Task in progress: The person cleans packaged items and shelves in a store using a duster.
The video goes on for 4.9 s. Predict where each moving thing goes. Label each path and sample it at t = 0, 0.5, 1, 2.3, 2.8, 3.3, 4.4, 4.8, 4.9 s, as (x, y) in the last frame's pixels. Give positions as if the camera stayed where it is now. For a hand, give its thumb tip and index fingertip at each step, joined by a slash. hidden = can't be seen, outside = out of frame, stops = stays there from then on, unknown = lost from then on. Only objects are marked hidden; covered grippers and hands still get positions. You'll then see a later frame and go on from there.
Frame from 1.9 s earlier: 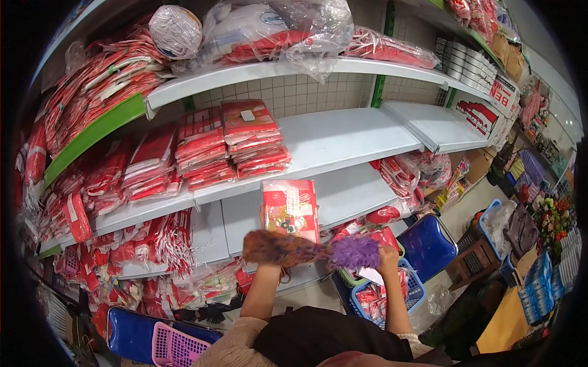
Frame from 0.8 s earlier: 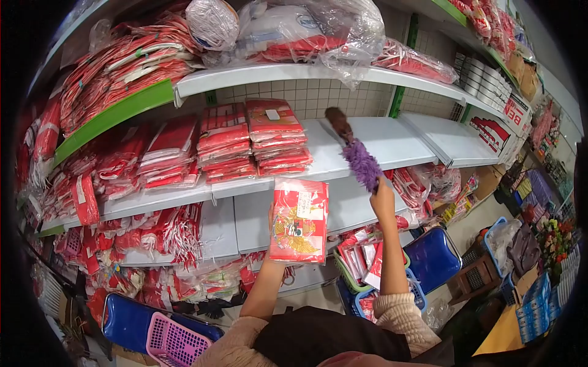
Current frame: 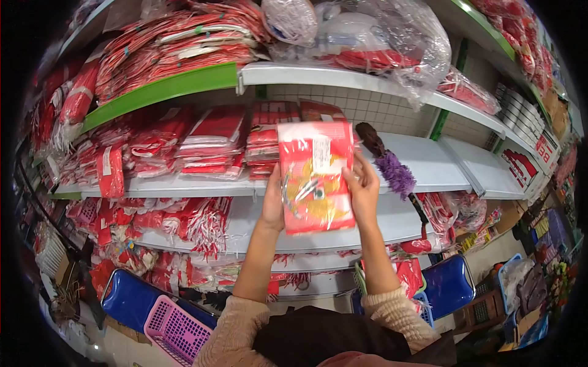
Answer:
red packet bundle with golden eagle emblem: (317, 177) (280, 118) (276, 118) hidden hidden hidden hidden hidden hidden
red packet bundle with golden eagle emblem: hidden hidden hidden (404, 331) (404, 331) (407, 330) (411, 329) (421, 321) (425, 313)
left hand: (279, 168)/(300, 158) (262, 134)/(251, 112) (261, 129)/(254, 120) (419, 278)/(421, 275) (398, 322)/(400, 319) (392, 329)/(392, 325) (401, 331)/(393, 335) (417, 314)/(414, 316) (422, 306)/(420, 305)
right hand: (344, 169)/(351, 152) (297, 100)/(302, 98) (288, 119)/(299, 111) (411, 288)/(412, 286) (388, 338)/(390, 339) (395, 335)/(400, 329) (417, 338)/(422, 337) (429, 327)/(434, 327) (433, 322)/(439, 322)

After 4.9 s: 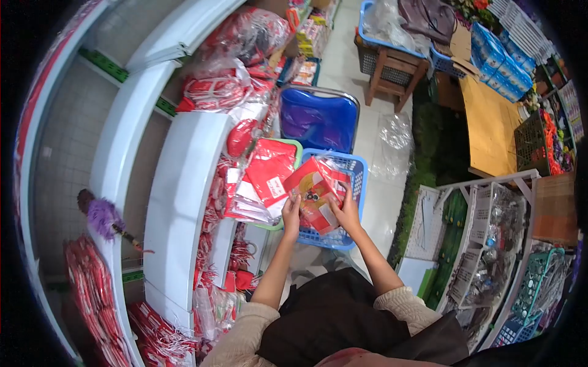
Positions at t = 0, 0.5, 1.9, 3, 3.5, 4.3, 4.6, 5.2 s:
purple and brown feather duster: (105, 217) (105, 217) (121, 216) (170, 248) (157, 243) (99, 231) (90, 251) (86, 267)
red packet bundle with golden eagle emblem: (314, 195) (237, 219) hidden hidden hidden hidden hidden (153, 297)
left hand: (299, 198)/(300, 194) (201, 236)/(206, 217) unknown
right hand: (332, 199)/(339, 188) (267, 219)/(268, 213) (176, 255)/(168, 244) (200, 246)/(201, 240) (193, 253)/(193, 247) (136, 235)/(120, 224) (106, 246)/(93, 239) (135, 298)/(132, 291)

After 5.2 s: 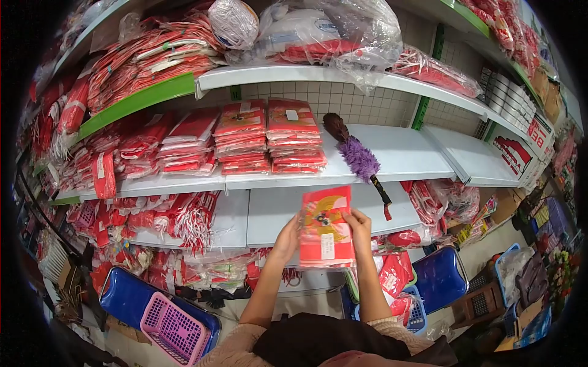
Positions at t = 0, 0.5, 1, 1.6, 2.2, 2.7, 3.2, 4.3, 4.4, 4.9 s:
purple and brown feather duster: (359, 158) (359, 158) (361, 157) (369, 202) (333, 245) (353, 219) (342, 230) (358, 162) stops
red packet bundle with golden eagle emblem: (326, 227) (317, 233) (301, 230) (288, 224) (290, 225) (293, 226) (309, 234) (290, 217) (290, 212) (295, 119)
left hand: (294, 216)/(305, 212) (294, 219)/(315, 215) (269, 217)/(293, 209) (261, 215)/(284, 207) (263, 215)/(284, 205) (264, 214)/(285, 206) (279, 224)/(299, 218) (263, 213)/(280, 204) (263, 209)/(277, 201) (277, 155)/(254, 119)
right hand: (342, 214)/(340, 208) (305, 228)/(307, 215) (371, 197)/(379, 186) (357, 242)/(365, 235) (358, 249)/(366, 244) (368, 249)/(375, 248) (367, 239)/(375, 238) (305, 204)/(309, 191) (302, 198)/(305, 186) (308, 100)/(311, 98)

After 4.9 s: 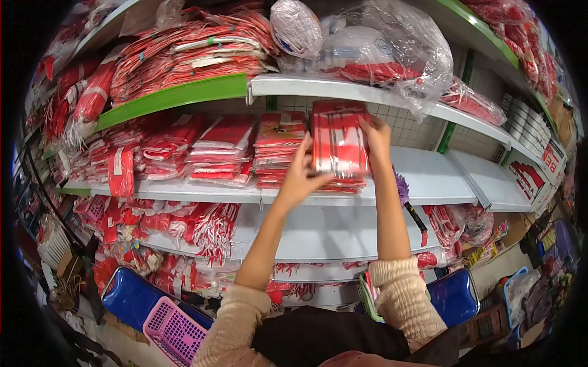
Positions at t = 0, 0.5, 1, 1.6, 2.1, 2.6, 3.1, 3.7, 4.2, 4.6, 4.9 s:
red packet bundle with golden eagle emblem: hidden hidden hidden (408, 344) (408, 344) (408, 344) (412, 344) (435, 332) (466, 294) (442, 250) (389, 227)
left hand: (331, 175)/(307, 134) (331, 151)/(319, 139) (348, 181)/(347, 169) (443, 295)/(449, 292) (410, 336)/(414, 334) (393, 343)/(394, 336) (399, 340)/(396, 333) (426, 328)/(422, 334) (458, 285)/(463, 289) (420, 250)/(431, 249) (370, 228)/(388, 223)
right hand: (359, 120)/(360, 118) (347, 126)/(346, 135) (378, 173)/(380, 167) (443, 293)/(442, 291) (405, 344)/(403, 344) (392, 346)/(398, 343) (400, 345)/(406, 346) (436, 350)/(441, 346) (468, 317)/(477, 309) (450, 280)/(461, 270) (416, 253)/(421, 243)

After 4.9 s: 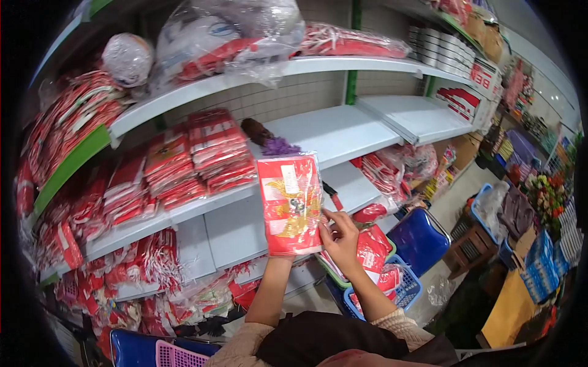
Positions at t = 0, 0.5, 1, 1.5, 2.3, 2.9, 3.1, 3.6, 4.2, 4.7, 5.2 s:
purple and brown feather duster: (283, 150) (288, 155) (340, 193) (331, 229) (353, 214) (312, 151) (299, 148) (298, 150) (298, 150) (298, 150) (329, 185)
red packet bundle with golden eagle emblem: (291, 205) (278, 206) (266, 207) (284, 208) (285, 210) (284, 209) (278, 210) (280, 215) (293, 219) (282, 223) (285, 221)
right hand: (326, 224)/(328, 212) (317, 204)/(321, 198) (343, 236)/(350, 230) (363, 238)/(369, 238) (359, 242)/(364, 238) (327, 179)/(331, 165) (314, 165)/(315, 154) (296, 205)/(294, 202) (279, 217)/(279, 213) (329, 174)/(333, 166) (317, 221)/(321, 220)

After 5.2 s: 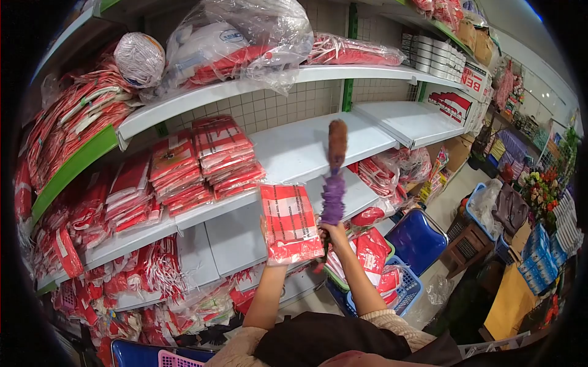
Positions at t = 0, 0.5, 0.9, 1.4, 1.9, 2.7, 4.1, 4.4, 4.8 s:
purple and brown feather duster: (334, 188) (342, 209) (348, 214) (355, 206) (337, 238) (304, 160) (286, 159) stops
red packet bundle with golden eagle emblem: (291, 224) (287, 224) (293, 223) (293, 222) (293, 223) hidden (179, 148) (170, 151) (166, 154)
right hand: (322, 224)/(325, 222) (361, 234)/(367, 233) (366, 238)/(372, 238) (368, 238)/(375, 233) (367, 241)/(373, 236) (323, 179)/(323, 169) (195, 129)/(204, 125) (180, 144)/(195, 131) (179, 155)/(187, 145)

